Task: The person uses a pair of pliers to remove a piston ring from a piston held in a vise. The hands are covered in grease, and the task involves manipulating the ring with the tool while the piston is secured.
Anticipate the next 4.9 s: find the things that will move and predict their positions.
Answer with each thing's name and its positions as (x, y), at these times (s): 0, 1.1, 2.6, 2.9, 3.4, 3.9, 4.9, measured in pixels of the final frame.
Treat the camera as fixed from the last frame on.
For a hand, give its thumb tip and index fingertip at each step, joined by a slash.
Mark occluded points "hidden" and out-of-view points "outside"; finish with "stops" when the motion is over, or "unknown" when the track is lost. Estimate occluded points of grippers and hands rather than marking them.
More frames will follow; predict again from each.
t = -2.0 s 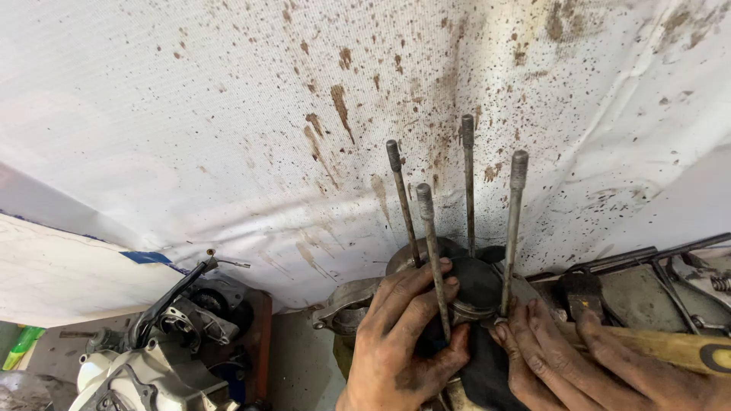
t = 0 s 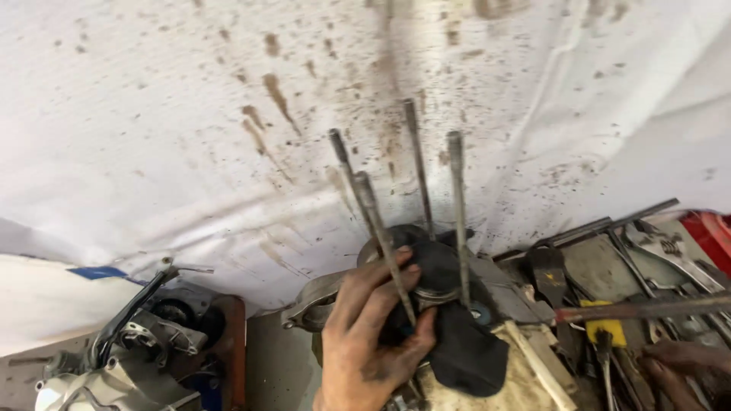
metal piston with dark crown: (435, 276) (432, 280) (440, 289) (439, 292) (439, 289) (438, 293) (429, 278)
thin metal pick tool: hidden (498, 317) (476, 321) (475, 322) (486, 321) (480, 323) (496, 317)
left hand: (425, 313)/(408, 268) (424, 324)/(405, 276) (427, 320)/(409, 289) (426, 320)/(408, 289) (424, 324)/(408, 287) (425, 323)/(408, 290) (424, 319)/(396, 276)
right hand: (652, 364)/(642, 349) (537, 354)/(532, 321) (514, 352)/(496, 322) (518, 350)/(494, 326) (507, 358)/(511, 329) (515, 362)/(509, 325) (526, 337)/(533, 304)

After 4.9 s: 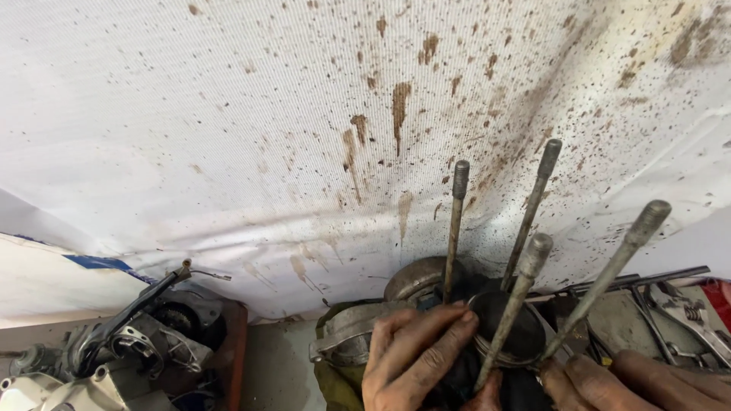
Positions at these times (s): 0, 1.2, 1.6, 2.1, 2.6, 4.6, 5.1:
metal piston with dark crown: (507, 330) (506, 338) (506, 341) (506, 341) (508, 348) stops
thin metal pick tool: (530, 366) (529, 372) (529, 375) (523, 378) (517, 385) stops
left hand: (497, 374)/(472, 323) (496, 377)/(471, 303) (497, 368)/(472, 305) (500, 370)/(474, 305) (493, 371)/(470, 314) stops
right hand: (564, 393)/(571, 358) (577, 410)/(554, 376) outside/(548, 372) (639, 401)/(632, 376) outside/(547, 385) outside/(642, 393) outside/(551, 372)

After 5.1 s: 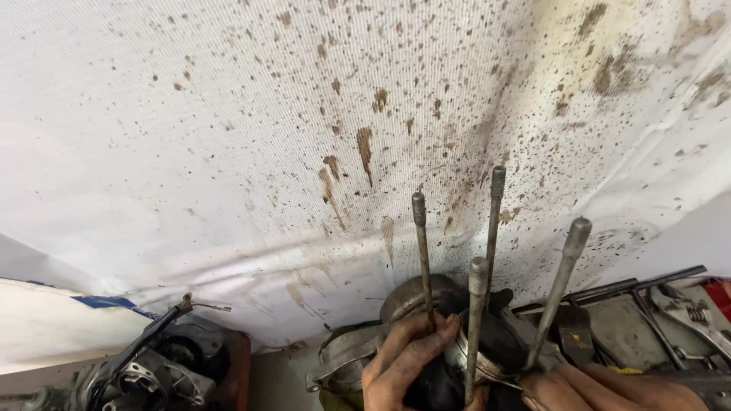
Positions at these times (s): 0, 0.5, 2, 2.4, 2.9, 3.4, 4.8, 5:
thin metal pick tool: (514, 386) (513, 385) (498, 382) (500, 378) (504, 377) (504, 381) (493, 381) (490, 380)
left hand: (479, 376)/(455, 321) (479, 371)/(455, 324) (477, 368)/(451, 326) (479, 365)/(449, 326) (485, 375)/(459, 324) (484, 373)/(457, 325) (470, 366)/(445, 332) (476, 370)/(446, 333)
right hand: outside/(546, 371) outside/(548, 384) (558, 402)/(530, 378) outside/(532, 383) (614, 401)/(594, 376) outside/(532, 375) (533, 401)/(530, 380) (521, 404)/(522, 386)

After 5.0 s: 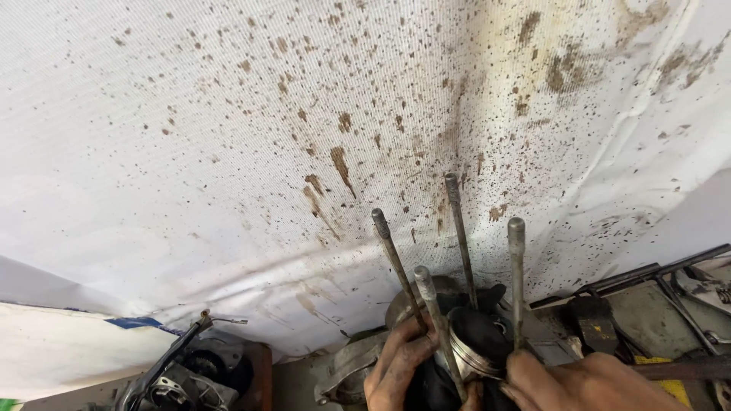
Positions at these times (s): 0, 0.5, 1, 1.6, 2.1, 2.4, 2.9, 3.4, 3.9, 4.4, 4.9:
metal piston with dark crown: (475, 344) (478, 349) (480, 341) (484, 341) (484, 327) (484, 340) (485, 340) (485, 341) (479, 345) (479, 337) (479, 339)
thin metal pick tool: (497, 379) (507, 383) (500, 374) (502, 375) (532, 363) (508, 377) (503, 380) (494, 373) (493, 384) (493, 375) (495, 374)
left hand: (472, 369)/(442, 334) (481, 367)/(449, 332) (480, 363)/(447, 325) (486, 360)/(448, 326) (493, 376)/(447, 322) (494, 383)/(447, 326) (487, 375)/(449, 329) (486, 367)/(453, 334) (444, 362)/(431, 346) (428, 354)/(425, 356) (480, 362)/(425, 352)
right hand: (529, 402)/(530, 384) (538, 392)/(537, 359) (532, 401)/(524, 366) (525, 396)/(534, 374) outside/(570, 394) (540, 399)/(540, 367) (527, 400)/(537, 382) (525, 404)/(516, 356) outside/(516, 379) outside/(511, 383) outside/(516, 358)

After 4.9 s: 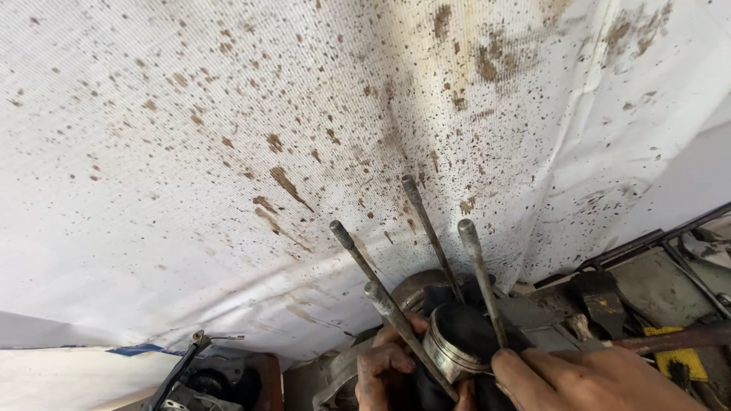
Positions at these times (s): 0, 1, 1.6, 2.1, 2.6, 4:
thin metal pick tool: (485, 372) (484, 373) (512, 364) (496, 372) (493, 368) (498, 370)
left hand: (463, 363)/(407, 356) (461, 361)/(406, 356) (463, 359)/(394, 317) (465, 363)/(426, 340) (469, 369)/(429, 348) (472, 366)/(433, 350)
right hand: outside/(506, 355) (507, 395)/(517, 372) (565, 398)/(539, 357) (547, 401)/(529, 367) (534, 395)/(529, 366) (547, 409)/(527, 376)

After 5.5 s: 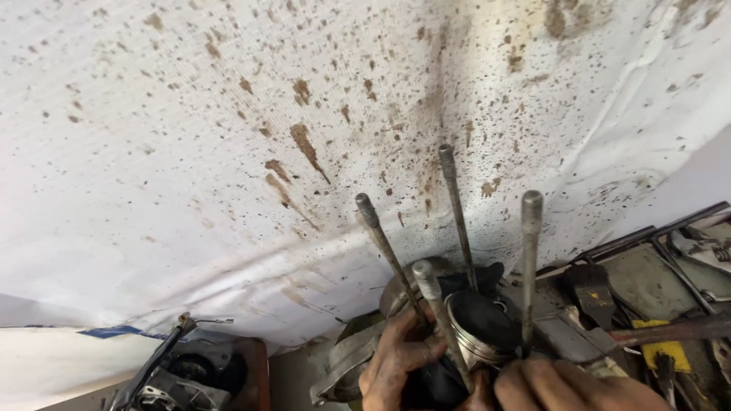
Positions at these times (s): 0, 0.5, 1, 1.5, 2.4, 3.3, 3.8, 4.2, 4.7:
metal piston with dark crown: (481, 329) (477, 337) (473, 332) (477, 327) (479, 331) (475, 326) (474, 326) (475, 331) (465, 338)
thin metal pick tool: (493, 366) (494, 373) (640, 363) (601, 360) (502, 353) (501, 356) (496, 356) (513, 361) (526, 395)
left hand: (473, 350)/(438, 335) (481, 359)/(442, 341) (477, 360)/(431, 320) (485, 375)/(438, 292) (479, 367)/(434, 334) (473, 351)/(437, 333) (476, 339)/(432, 337) (470, 371)/(438, 317) (474, 393)/(430, 342)
right hand: (517, 397)/(505, 384) (518, 388)/(520, 361) (662, 389)/(647, 373) unknown

